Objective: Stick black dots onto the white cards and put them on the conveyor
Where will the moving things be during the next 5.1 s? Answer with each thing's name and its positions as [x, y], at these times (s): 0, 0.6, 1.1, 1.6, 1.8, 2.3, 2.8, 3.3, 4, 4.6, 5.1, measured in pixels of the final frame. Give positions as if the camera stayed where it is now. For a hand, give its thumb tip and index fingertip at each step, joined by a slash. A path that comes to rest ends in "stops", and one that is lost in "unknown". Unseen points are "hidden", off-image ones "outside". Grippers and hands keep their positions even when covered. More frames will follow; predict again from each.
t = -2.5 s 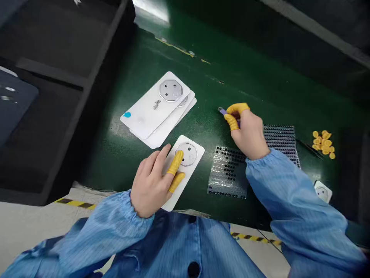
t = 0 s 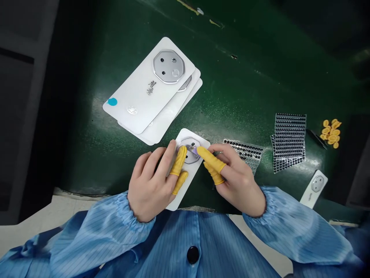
purple tweezers: [209, 158] [208, 162] [208, 161] [240, 133] [241, 110] [202, 154] [208, 155] [205, 156] [240, 111] stops
white phone-shaped card: [183, 169] [185, 168] [184, 168] [182, 172] [181, 171] [178, 175] [180, 173] [179, 174] [179, 182] hidden hidden
left hand: [183, 170]/[181, 159] [183, 173]/[179, 158] [176, 169]/[179, 162] [179, 171]/[175, 165] [177, 172]/[173, 167] [181, 173]/[174, 169] [179, 170]/[176, 163] [179, 172]/[176, 166] [186, 181]/[185, 149] unknown
right hand: [215, 167]/[197, 157] [209, 167]/[191, 162] [210, 166]/[199, 171] [239, 139]/[234, 120] [239, 114]/[230, 103] [211, 162]/[191, 153] [215, 165]/[202, 167] [212, 163]/[194, 163] [206, 162]/[209, 160] unknown

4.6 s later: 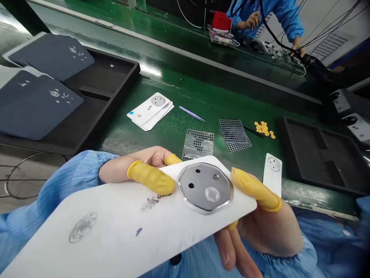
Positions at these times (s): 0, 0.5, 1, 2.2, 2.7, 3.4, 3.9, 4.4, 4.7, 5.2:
white phone-shaped card: [142, 216] [168, 206] [176, 197] [152, 181] [156, 177] [162, 182] [223, 171] [269, 172] stops
white phone-shaped card: [149, 108] [149, 108] [149, 108] [149, 108] [149, 108] [149, 108] [149, 108] [143, 105] [128, 99] [178, 155]
right hand: [235, 170]/[220, 250] [227, 192]/[222, 222] [213, 181]/[212, 198] [245, 147]/[230, 195] [240, 141]/[224, 191] [236, 142]/[223, 193] [244, 162]/[242, 163] [275, 159]/[282, 167] [224, 147]/[223, 138] [193, 148]/[191, 151]

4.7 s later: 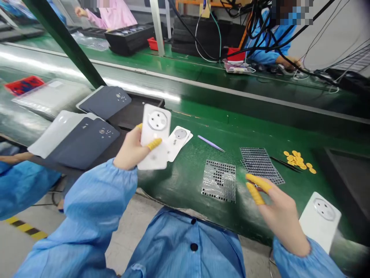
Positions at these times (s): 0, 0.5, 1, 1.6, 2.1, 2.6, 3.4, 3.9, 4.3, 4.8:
purple tweezers: [211, 144] [211, 144] [211, 144] [209, 139] [199, 177] [198, 176] [202, 170] [201, 184] [200, 184] [199, 179]
white phone-shaped card: [154, 137] [204, 200] [193, 203] [180, 177] [181, 177] [181, 174] [180, 176] [181, 176] [182, 178] [182, 174]
left hand: [162, 138]/[155, 127] [207, 190]/[209, 189] [202, 182]/[202, 186] [181, 176]/[179, 175] [180, 182]/[176, 182] [182, 181]/[182, 177] [180, 182]/[182, 178] [180, 181]/[178, 182] [178, 186]/[175, 189] [180, 186]/[178, 183]
right hand: [250, 188]/[247, 177] [216, 200]/[214, 200] [215, 193]/[212, 201] [211, 140]/[209, 138] [204, 188]/[194, 180] [199, 183]/[192, 180] [209, 179]/[197, 171] [209, 195]/[198, 187] [202, 189]/[201, 200] [208, 189]/[198, 187]

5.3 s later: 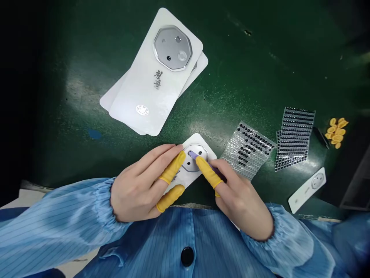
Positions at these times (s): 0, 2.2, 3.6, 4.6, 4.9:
purple tweezers: [208, 166] [246, 111] stops
white phone-shaped card: [182, 170] hidden hidden hidden [342, 223]

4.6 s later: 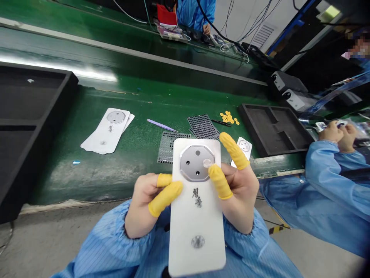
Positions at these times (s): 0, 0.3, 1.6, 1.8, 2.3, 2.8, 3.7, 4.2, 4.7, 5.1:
white phone-shaped card: [197, 202] [245, 155] [242, 156] [242, 156] [242, 156] [242, 156] hidden hidden hidden hidden
white phone-shaped card: [109, 130] [109, 130] [109, 130] [109, 130] [109, 130] [96, 127] [129, 173] [134, 172] stops
clear sheet of black dots: [173, 148] [173, 148] [157, 166] [158, 164] [168, 160] [173, 155] stops
left hand: [186, 185]/[190, 198] [153, 162]/[154, 155] [162, 172]/[164, 170] [161, 169]/[165, 169] [148, 152]/[146, 147] [98, 134]/[91, 122] [133, 181]/[128, 174] [132, 179]/[123, 185] [133, 179]/[124, 184] [132, 179]/[126, 179]
right hand: [211, 165]/[226, 135] [248, 142]/[251, 137] [170, 170]/[159, 167] [171, 170]/[159, 170] [172, 163]/[166, 161] [178, 157]/[175, 154] [140, 157]/[133, 162] [132, 151]/[125, 154] [126, 150]/[128, 154] [147, 159]/[132, 159]

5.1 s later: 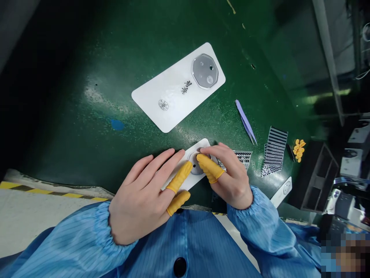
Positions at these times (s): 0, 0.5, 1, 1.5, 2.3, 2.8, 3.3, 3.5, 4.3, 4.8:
purple tweezers: [246, 122] [246, 122] [246, 122] [246, 122] [246, 122] [246, 122] [280, 145] [216, 176] [215, 177] [245, 178]
left hand: [186, 190]/[176, 182] [186, 189]/[173, 189] [184, 188]/[178, 180] [187, 187]/[175, 186] [185, 187]/[180, 178] [185, 188]/[187, 171] [184, 188]/[186, 167] [187, 186]/[185, 164] [185, 181]/[187, 168] [186, 186]/[190, 164]
right hand: [211, 167]/[197, 163] [204, 173]/[196, 162] [204, 176]/[195, 161] [208, 175]/[200, 158] [232, 163]/[232, 152] [250, 139]/[257, 122] [269, 152]/[281, 127] [225, 194]/[212, 171] [218, 185]/[202, 175] [239, 187]/[237, 169]

